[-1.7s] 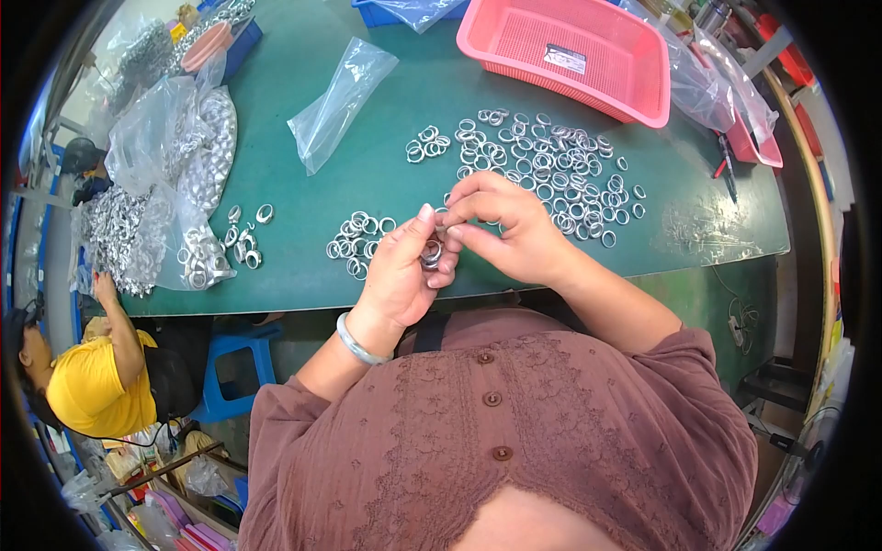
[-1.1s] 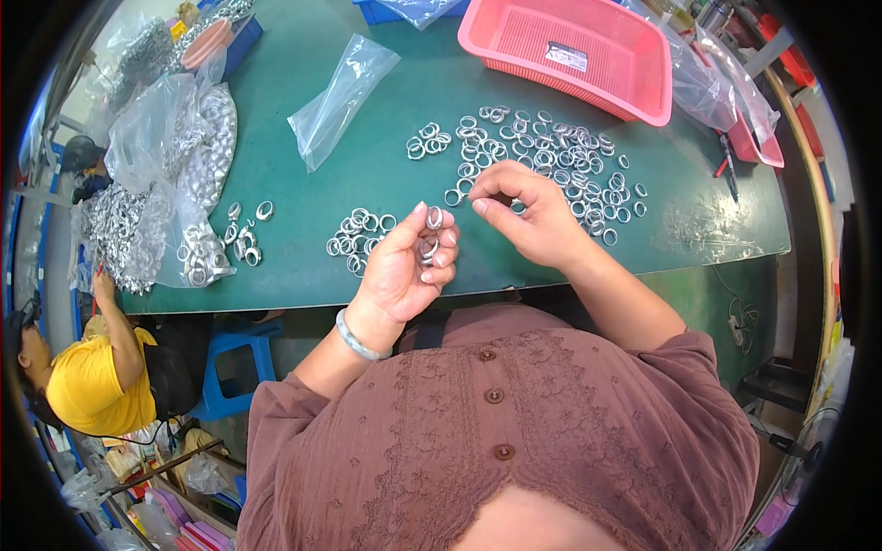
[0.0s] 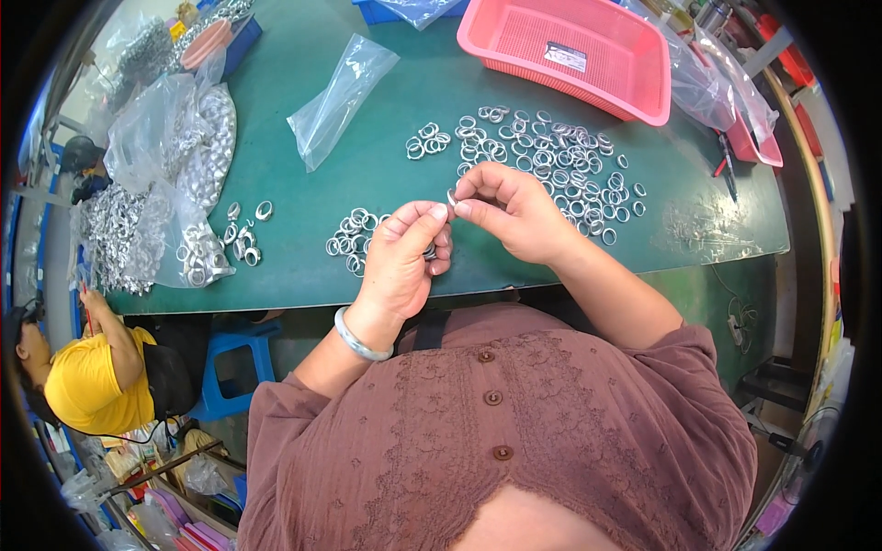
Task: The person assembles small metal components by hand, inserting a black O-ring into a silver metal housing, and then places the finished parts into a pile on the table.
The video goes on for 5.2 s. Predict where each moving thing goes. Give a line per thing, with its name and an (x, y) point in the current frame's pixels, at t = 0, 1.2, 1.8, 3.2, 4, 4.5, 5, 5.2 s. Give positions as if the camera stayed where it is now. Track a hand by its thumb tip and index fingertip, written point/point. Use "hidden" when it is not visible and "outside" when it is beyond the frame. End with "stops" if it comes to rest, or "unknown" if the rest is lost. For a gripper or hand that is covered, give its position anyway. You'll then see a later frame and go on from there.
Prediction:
silver metal ring: (451, 198) (458, 223) hidden hidden hidden hidden hidden hidden
silver metal ring: hidden hidden hidden hidden hidden (500, 362) (499, 342) (505, 324)
left hand: (437, 207)/(443, 214) (457, 237)/(459, 216) (425, 220)/(426, 216) (349, 215)/(346, 198) (388, 285)/(394, 300) (469, 370)/(494, 362) (475, 338)/(493, 341) (480, 315)/(495, 326)
right hand: (459, 209)/(460, 202) (468, 218)/(460, 185) (480, 182)/(478, 167) (362, 227)/(368, 224) (401, 306)/(404, 295) (511, 373)/(518, 333) (504, 352)/(525, 324) (514, 341)/(529, 296)

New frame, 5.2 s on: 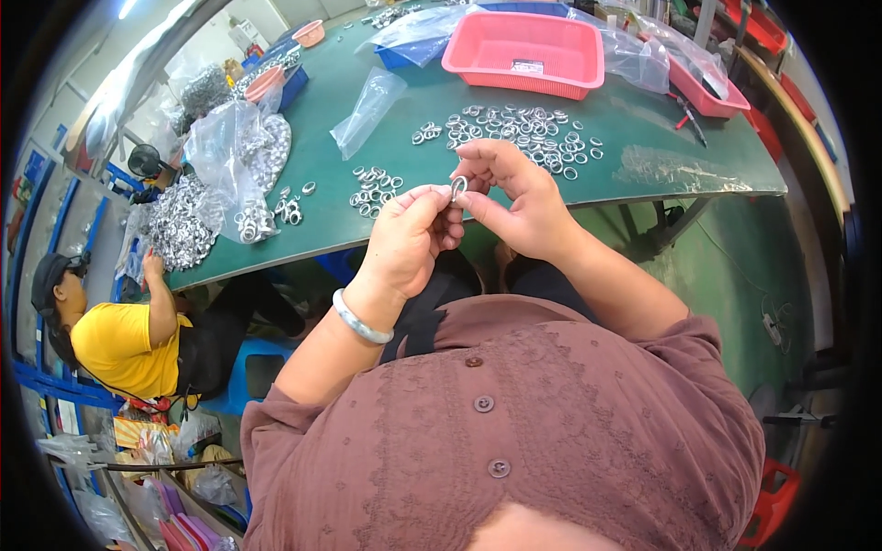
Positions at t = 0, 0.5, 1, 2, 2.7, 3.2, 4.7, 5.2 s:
silver metal ring: (458, 187) (475, 176) (441, 204) hidden hidden hidden hidden hidden
silver metal ring: hidden hidden hidden (452, 160) (439, 173) (431, 182) hidden hidden
silver metal ring: hidden hidden hidden hidden (482, 166) (471, 176) (465, 157) (441, 160)
left hand: (442, 187)/(455, 197) (457, 177)/(471, 191) (431, 191)/(436, 192) (444, 163)/(452, 165) unknown
right hand: (466, 198)/(464, 154) (485, 177)/(473, 148) (488, 165)/(483, 159) (463, 167)/(464, 158) (486, 158)/(482, 142) (479, 183)/(478, 176) (476, 156)/(471, 144) (494, 156)/(488, 148)

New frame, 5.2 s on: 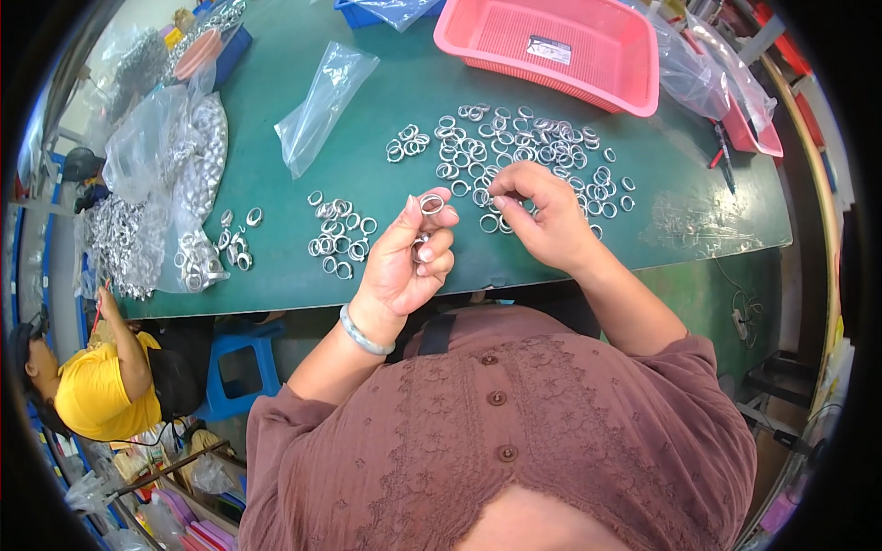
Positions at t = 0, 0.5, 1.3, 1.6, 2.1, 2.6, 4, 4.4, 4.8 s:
handful of silver rings: (420, 248) (421, 251) (437, 243) (447, 251) (450, 257) (452, 256) (451, 253) (450, 255) (439, 245)
left hand: (406, 197)/(443, 193) (406, 198)/(445, 203) (474, 233)/(475, 231) (485, 245)/(485, 237) (471, 223)/(480, 230) (468, 219)/(480, 230) (490, 240)/(488, 232) (488, 241)/(486, 231) (473, 229)/(478, 227)
right hand: (503, 202)/(497, 191) (508, 219)/(505, 210) (495, 236)/(492, 228) (500, 226)/(498, 198) (511, 216)/(502, 182) (513, 217)/(495, 189) (502, 229)/(497, 219) (505, 227)/(501, 221) (507, 225)/(500, 204)

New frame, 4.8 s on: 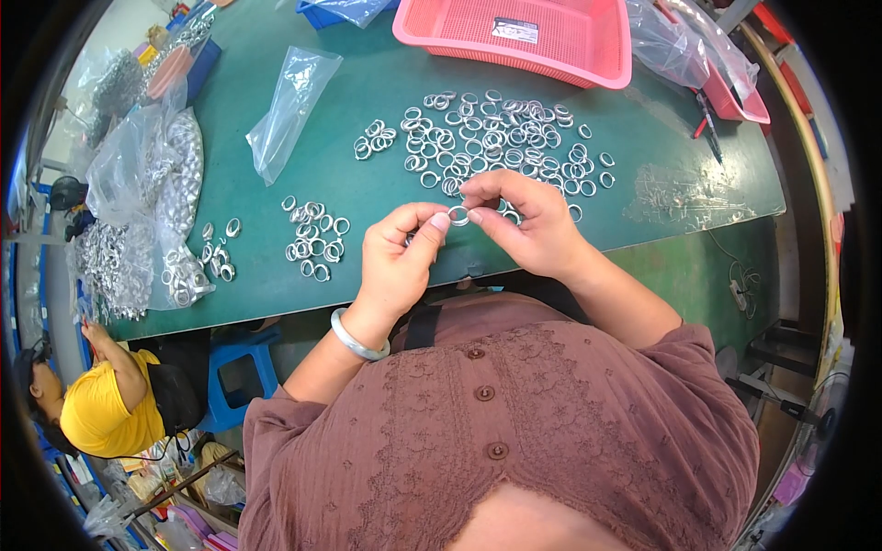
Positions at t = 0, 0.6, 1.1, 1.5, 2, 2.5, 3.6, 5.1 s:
silver metal ring: (459, 215) (454, 213) (456, 208) (453, 215) (461, 234) (458, 231) (438, 228) hidden
handful of silver rings: (411, 240) (428, 253) (426, 257) (423, 254) (420, 250) (416, 246) (422, 255) hidden
left hand: (444, 219)/(450, 217) (436, 211)/(450, 218) (439, 216)/(452, 214) (444, 220)/(448, 217) (454, 229)/(455, 233) (452, 234)/(452, 235) (426, 212)/(436, 226) (417, 242)/(413, 224)
right hand: (479, 213)/(468, 192) (470, 219)/(462, 201) (466, 212)/(461, 197) (465, 221)/(457, 204) (470, 234)/(473, 227) (474, 232)/(469, 224) (474, 232)/(467, 221) (463, 263)/(456, 259)

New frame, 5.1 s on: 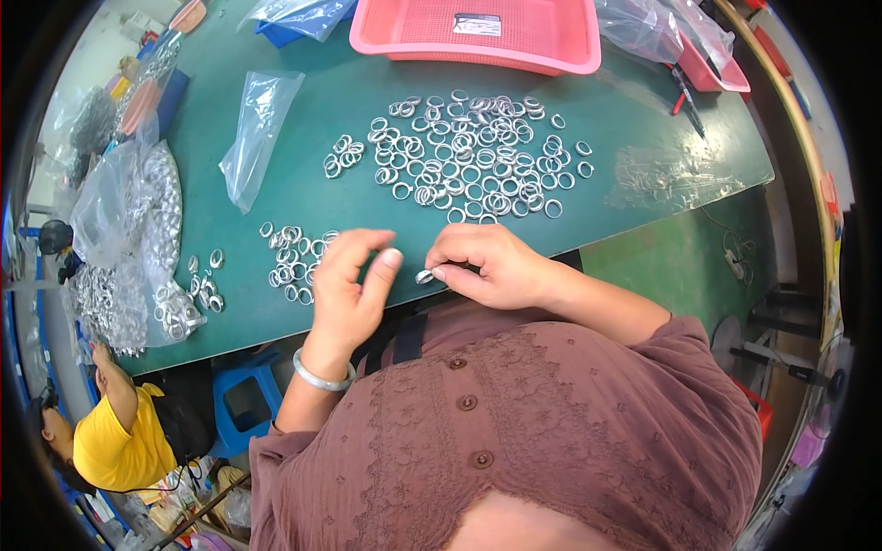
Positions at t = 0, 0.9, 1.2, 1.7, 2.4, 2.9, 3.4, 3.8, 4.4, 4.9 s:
silver metal ring: (425, 277) (425, 273) (408, 265) (399, 267) (400, 267) (263, 301) (232, 310) (231, 306) (213, 309) (207, 317)
large pile of silver rings: (478, 156) (478, 156) (464, 147) (466, 155) (460, 142) stops
left hand: (394, 257)/(388, 239) (420, 270)/(429, 277) (408, 264)/(422, 261) (394, 260)/(411, 259) (395, 252)/(409, 254) (249, 295)/(261, 289) (215, 315)/(231, 293) (228, 312)/(221, 287) (214, 312)/(206, 304) (204, 321)/(205, 319)
right hand: (443, 273)/(436, 269) (438, 266)/(428, 257) (457, 190)/(452, 162) (475, 195)/(464, 183) (468, 185)/(456, 172) (469, 185)/(456, 167) (465, 186)/(451, 171) (465, 187)/(451, 172) (473, 184)/(459, 168) (475, 184)/(462, 169)

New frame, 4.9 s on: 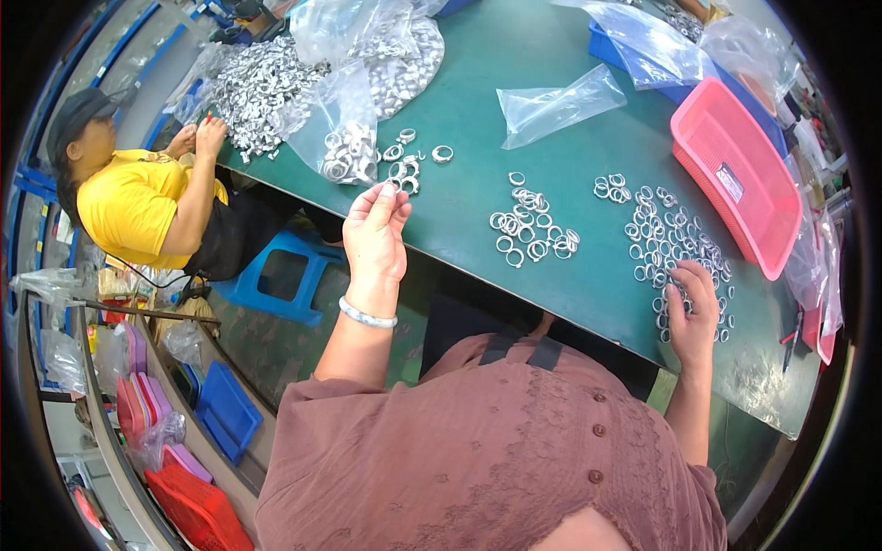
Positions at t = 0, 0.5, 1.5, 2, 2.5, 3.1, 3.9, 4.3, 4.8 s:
large pile of silver rings: (675, 248) (675, 248) (675, 248) (675, 248) (677, 263) (668, 260) stops
left hand: (386, 187)/(386, 186) (286, 108)/(282, 105) (293, 90)/(292, 90) (280, 109)/(276, 115) (410, 108)/(414, 88) (613, 261)/(636, 240) (614, 335)/(646, 314) (618, 331)/(643, 296) (622, 296)/(639, 253)
right hand: (674, 289)/(677, 273) (675, 290)/(679, 274) (677, 291)/(681, 277) (677, 293)/(684, 279) (661, 314)/(678, 279) (687, 307)/(697, 285) (689, 310)/(707, 280) (663, 308)/(678, 269) (656, 333)/(665, 294)

